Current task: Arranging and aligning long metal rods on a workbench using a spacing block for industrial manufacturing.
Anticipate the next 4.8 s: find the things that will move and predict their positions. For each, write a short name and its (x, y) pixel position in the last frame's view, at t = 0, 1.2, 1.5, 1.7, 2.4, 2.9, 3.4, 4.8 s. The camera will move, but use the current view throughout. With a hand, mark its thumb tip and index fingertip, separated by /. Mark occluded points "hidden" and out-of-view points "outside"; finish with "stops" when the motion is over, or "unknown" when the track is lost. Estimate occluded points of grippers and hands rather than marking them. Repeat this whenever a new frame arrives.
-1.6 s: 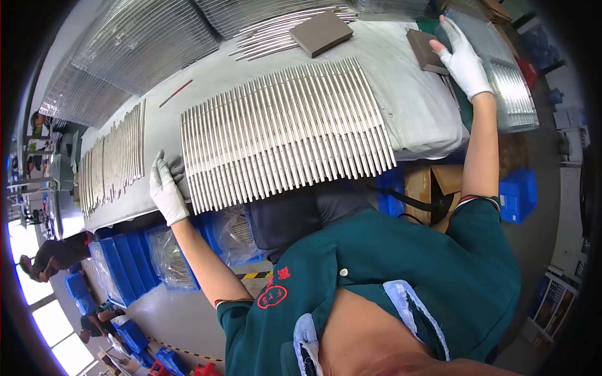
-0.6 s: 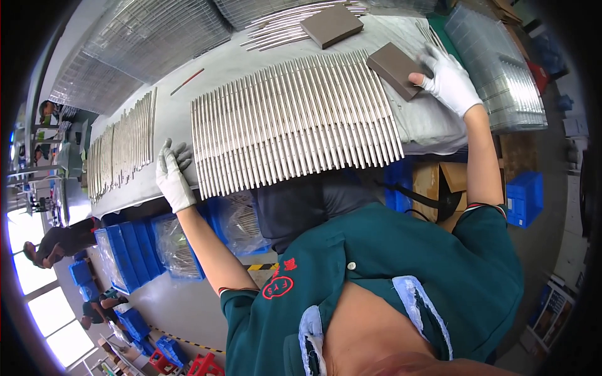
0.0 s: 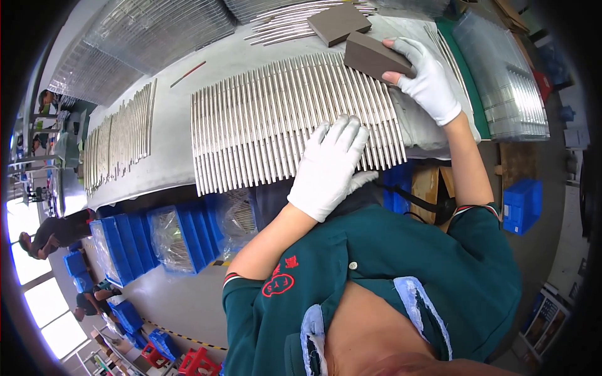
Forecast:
brown sanding block: (376, 57) (337, 87) (344, 79) (383, 75) (386, 73) (427, 27) (391, 44) (415, 30)
left hand: (370, 175)/(364, 127) (369, 174)/(371, 146) (368, 173)/(368, 147) (366, 170)/(368, 148) (364, 168)/(373, 146) (371, 182)/(369, 138) (359, 167)/(371, 135) (370, 180)/(373, 139)
right hand: (389, 72)/(388, 40) (363, 98)/(336, 66) (363, 93)/(343, 56) (403, 87)/(381, 54) (408, 85)/(385, 51) (430, 45)/(452, 26) (405, 59)/(413, 29) (421, 48)/(440, 25)

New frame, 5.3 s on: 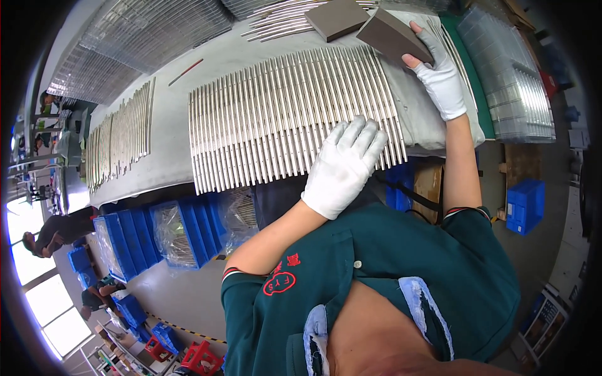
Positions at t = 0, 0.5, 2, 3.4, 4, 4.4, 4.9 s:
brown sanding block: (393, 38) (362, 79) (372, 78) (426, 31) (425, 31) (443, 29) (448, 33)
left hand: (366, 161)/(382, 132) (377, 169)/(384, 149) (380, 170)/(383, 151) (377, 170)/(380, 129) (404, 166)/(404, 122) (351, 145)/(337, 96) (203, 121)/(191, 115)
right hand: (404, 55)/(413, 26) (382, 94)/(361, 58) (393, 94)/(373, 59) (443, 35)/(450, 21) (427, 41)/(444, 24) (436, 28)/(461, 9) (406, 32)/outside

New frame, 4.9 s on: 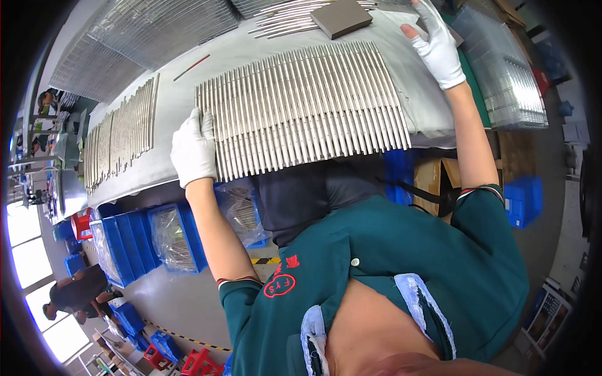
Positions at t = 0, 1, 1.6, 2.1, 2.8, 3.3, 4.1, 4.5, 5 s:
row of shiny metal rods: (300, 108) (291, 113) (290, 111) (283, 111) (295, 110) stops
left hand: (209, 115)/(196, 111) (155, 126)/(181, 97) (159, 117)/(186, 89) (152, 125)/(181, 94) (150, 126)/(179, 97) (146, 129)/(174, 101) stops
right hand: (405, 30)/outside (326, 115)/(302, 84) (210, 134)/(194, 95) (246, 145)/(208, 113) (385, 113)/(357, 65) (386, 98)/(373, 43) (388, 86)/(376, 48) (368, 97)/(351, 59) (359, 163)/(328, 118)

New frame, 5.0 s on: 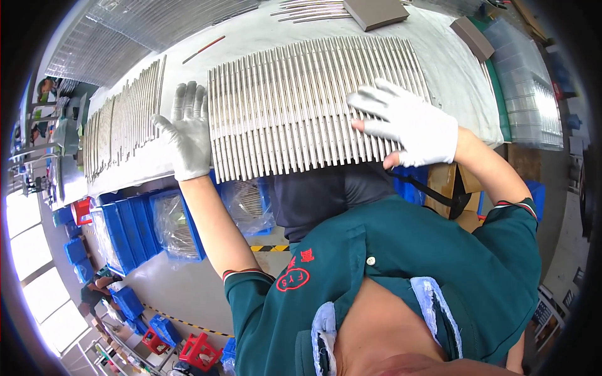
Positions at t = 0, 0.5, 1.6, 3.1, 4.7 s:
right hand: (385, 166)/(356, 115) (410, 126)/(387, 73) (269, 151)/(231, 109) (381, 147)/(352, 98) (376, 99)/(352, 57)

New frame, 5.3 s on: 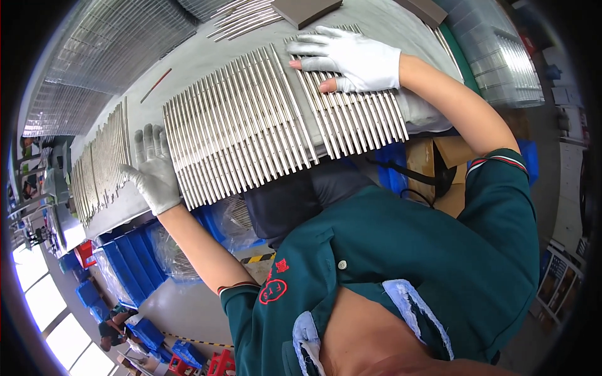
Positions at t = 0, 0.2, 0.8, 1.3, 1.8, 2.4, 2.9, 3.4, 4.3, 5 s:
brown sanding block: (307, 8) (307, 8) (307, 8) (307, 8) (307, 8) (307, 8) (307, 8) (307, 8) (271, 12) (341, 44)

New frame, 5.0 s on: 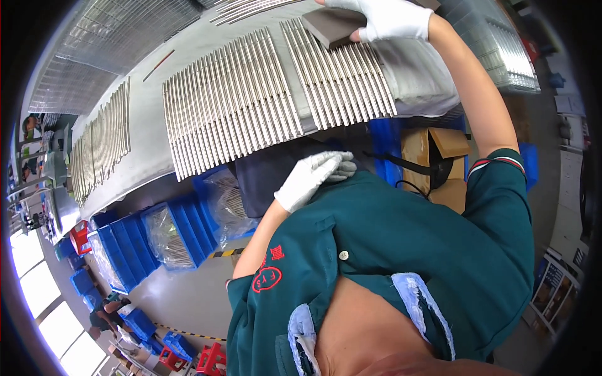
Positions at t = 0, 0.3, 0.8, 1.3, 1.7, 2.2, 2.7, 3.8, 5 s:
brown sanding block: (334, 26) (324, 28) (356, 38) (371, 57) (356, 94) (403, 76) (354, 96) (402, 49) (348, 101)
single shiny metal rod: hidden hidden (344, 72) (343, 73) (329, 42) (351, 75) (331, 39) (351, 70) (328, 52)
left hand: (337, 156)/(347, 156) (358, 128)/(363, 137) (365, 126)/(366, 137) (361, 129)/(371, 138) (364, 136)/(376, 145) (362, 128)/(365, 146) (359, 131)/(371, 144) (368, 121)/(369, 133) (359, 133)/(370, 143)
right hand: (350, 46)/outside (324, 53)/(322, 11) (368, 57)/(356, 13) (388, 99)/(357, 51) (395, 141)/(351, 97) (424, 123)/(389, 79) (394, 132)/(352, 89) (405, 73)/(409, 27) (390, 136)/(347, 101)

